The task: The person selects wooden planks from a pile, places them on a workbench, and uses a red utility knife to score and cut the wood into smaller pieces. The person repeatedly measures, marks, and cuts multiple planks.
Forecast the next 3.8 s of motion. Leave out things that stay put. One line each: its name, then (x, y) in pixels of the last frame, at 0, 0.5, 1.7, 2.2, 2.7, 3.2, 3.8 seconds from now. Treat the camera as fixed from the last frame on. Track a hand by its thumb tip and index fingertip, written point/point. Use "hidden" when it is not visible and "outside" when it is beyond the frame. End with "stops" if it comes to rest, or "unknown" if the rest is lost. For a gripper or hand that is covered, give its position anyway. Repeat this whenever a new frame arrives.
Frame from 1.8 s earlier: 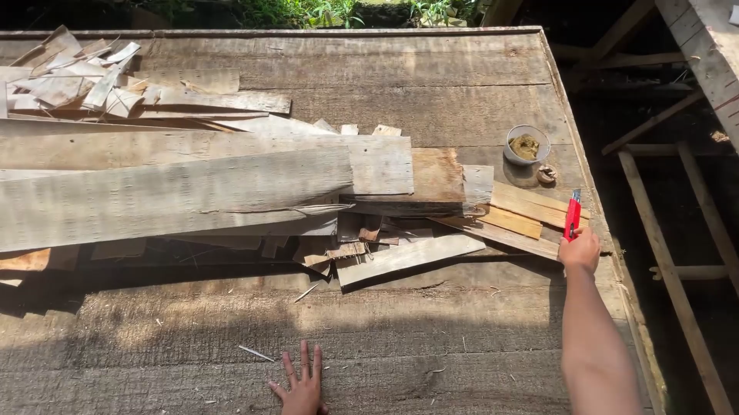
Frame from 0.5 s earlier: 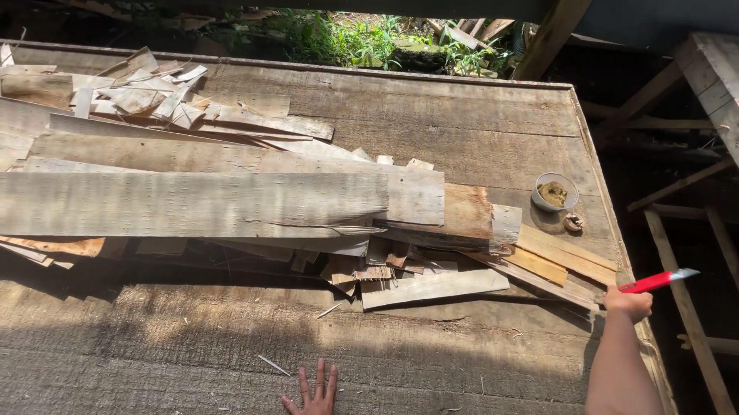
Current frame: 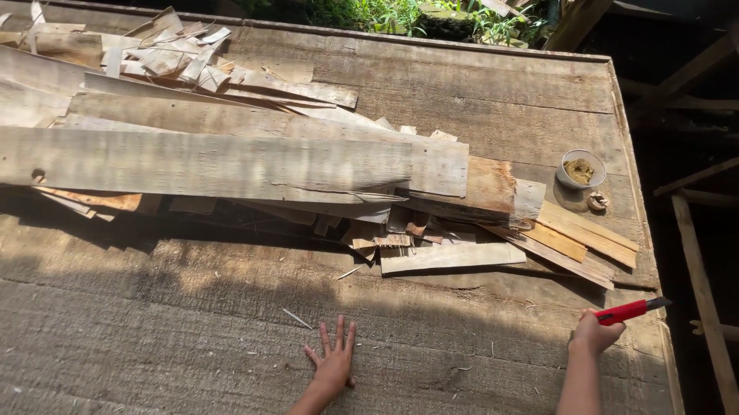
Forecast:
red utility knife: (626, 311) (354, 379) hidden outside outside outside outside
left hand: (351, 381)/(352, 321) (340, 374)/(348, 368) unknown
right hand: (584, 318)/(610, 315) (352, 394)/(351, 385) outside/(223, 390) outside/(236, 407) (205, 395)/(222, 395) (106, 381)/(139, 377) (67, 197)/(91, 198)

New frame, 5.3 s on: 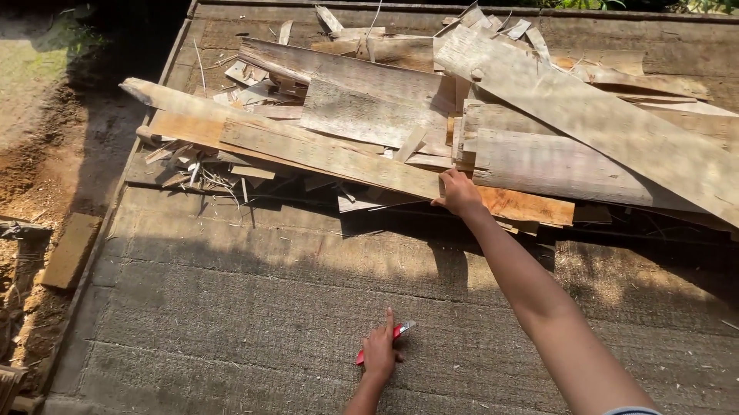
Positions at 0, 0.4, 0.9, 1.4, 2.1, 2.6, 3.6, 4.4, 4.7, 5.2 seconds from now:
red utility knife: (385, 342) (385, 342) (385, 341) (385, 342) (386, 372) (428, 403) outside outside (499, 411) (483, 381)
long orange-tinted wood strip: (352, 178) (352, 178) (354, 166) (359, 172) (336, 304) (328, 328) (323, 317) (297, 361) (298, 370) (297, 363)
medium-length beige wood strip: (331, 158) (368, 100) (481, 141) stops
left hand: (398, 353)/(389, 308) (397, 352)/(390, 308) (398, 353)/(388, 308) (396, 353)/(389, 307) (394, 375)/(388, 370) (430, 411)/(431, 393) (417, 344)/(417, 340) (401, 353)/(408, 350) (422, 380)/(430, 357) (420, 383)/(437, 363)
right hand: (431, 204)/(440, 175) (449, 166)/(468, 145) (441, 212)/(446, 176) (434, 222)/(443, 183) (430, 356)/(430, 314) (430, 406)/(429, 397) outside (516, 401)/(518, 402) (494, 395)/(495, 399) (469, 388)/(479, 387)

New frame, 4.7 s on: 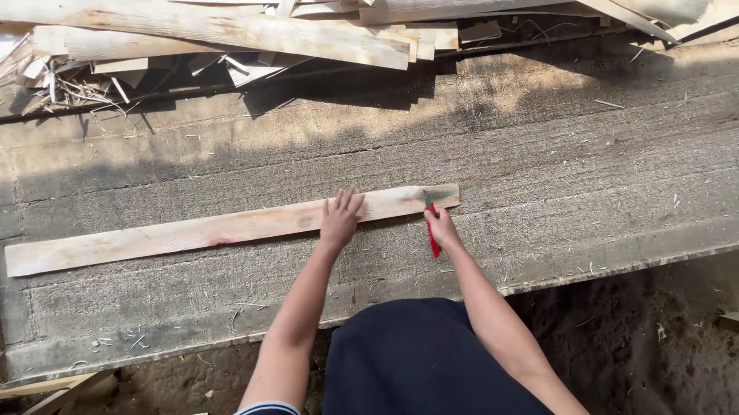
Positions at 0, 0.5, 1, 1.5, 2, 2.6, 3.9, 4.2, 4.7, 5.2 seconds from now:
red utility knife: (432, 225) (410, 200) (408, 200) (408, 205) (423, 246) (533, 214) (669, 50) (682, 54) (655, 150) (626, 192)
long orange-tinted wood strip: (234, 227) (234, 226) (234, 225) (236, 225) (236, 226) (310, 220) (438, 175) (437, 176) (412, 181) (399, 197)
short pale wood strip: (704, 21) (704, 21) (704, 21) (704, 21) (704, 21) (704, 21) outside outside (703, 70) (616, 125)
left hand: (360, 217)/(363, 197) (361, 223)/(372, 203) (359, 221)/(373, 202) (358, 222)/(373, 202) (358, 222)/(373, 201) (410, 219)/(417, 183) (500, 174)/(509, 149) (502, 175)/(508, 149) (507, 180)/(501, 151) (495, 197)/(496, 163)
right hand: (425, 213)/(427, 218) (399, 208)/(409, 207) (397, 212)/(406, 212) (400, 217)/(409, 216) (414, 242)/(418, 250) (531, 202)/(523, 205) (664, 33)/(672, 43) (677, 37)/(683, 43) (644, 139)/(649, 140) (609, 190)/(615, 183)

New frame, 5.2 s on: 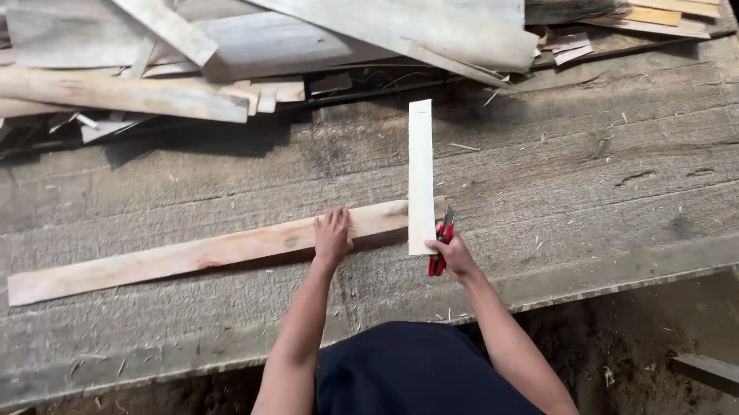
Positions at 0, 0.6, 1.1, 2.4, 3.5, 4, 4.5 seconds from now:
red utility knife: (441, 242) (345, 282) (281, 281) (284, 295) (293, 288) (294, 285) (286, 282)
long orange-tinted wood strip: (229, 249) (116, 321) (96, 318) (97, 315) (91, 319) stops
short pale wood strip: (421, 176) (251, 262) (167, 273) (196, 280) (193, 281) (202, 276) (196, 272)
left hand: (348, 244)/(345, 211) (240, 286)/(240, 256) (231, 278)/(227, 252) (254, 258)/(254, 248) (263, 266)/(252, 240) (250, 256)/(246, 249) (260, 256)/(256, 247)
right hand: (424, 240)/(433, 233) (328, 287)/(329, 274) (264, 295)/(277, 292) (266, 305)/(271, 297) (281, 301)/(281, 289) (283, 297)/(281, 287) (268, 289)/(274, 279)

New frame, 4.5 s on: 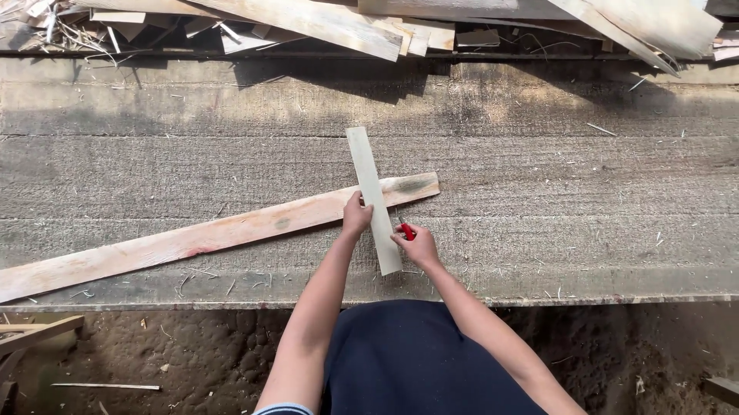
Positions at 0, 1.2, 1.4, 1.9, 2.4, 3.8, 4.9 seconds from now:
red utility knife: (409, 233) (407, 229) (410, 233) (411, 243) (411, 242) (403, 235) (383, 194)
left hand: (372, 205)/(368, 195) (375, 205)/(370, 197) (375, 211)/(372, 200) (378, 210)/(368, 185) (379, 218)/(373, 188) (381, 221)/(373, 189) (379, 211)/(375, 191)
right hand: (391, 236)/(395, 229) (385, 228)/(391, 226) (392, 236)/(394, 230) (392, 240)/(392, 233) (393, 239)/(393, 233) (392, 239)/(393, 236) (376, 204)/(384, 204)

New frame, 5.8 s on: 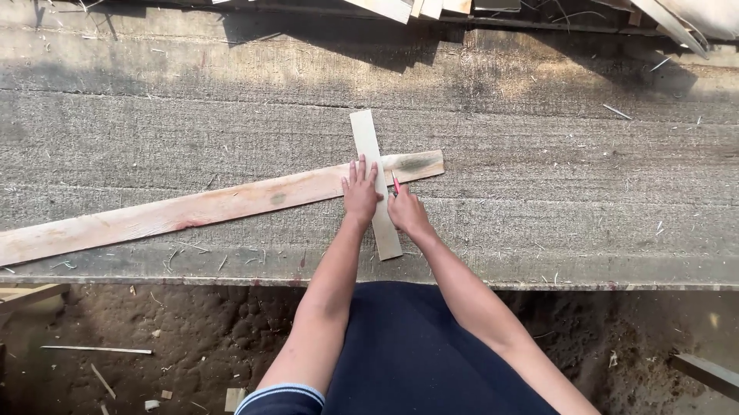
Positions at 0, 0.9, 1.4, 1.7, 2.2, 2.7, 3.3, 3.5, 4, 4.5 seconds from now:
red utility knife: (397, 188) (385, 171) (391, 197) (396, 205) (390, 172) (387, 171) (392, 202) (396, 202) (386, 168) (386, 169)
left hand: (382, 199)/(375, 164) (379, 183)/(376, 166) (383, 199)/(375, 164) (383, 199)/(376, 164) (385, 194)/(377, 166) (378, 193)/(377, 166) (382, 200)/(375, 164) (382, 199)/(375, 163) (382, 192)/(376, 166) (377, 190)/(376, 166)
right hand: (390, 198)/(396, 200) (374, 180)/(385, 184) (385, 208)/(393, 209) (388, 215)/(392, 220) (384, 182)/(394, 185) (378, 182)/(387, 191) (386, 210)/(393, 214) (394, 208)/(398, 212) (380, 178)/(392, 177) (380, 180)/(392, 178)

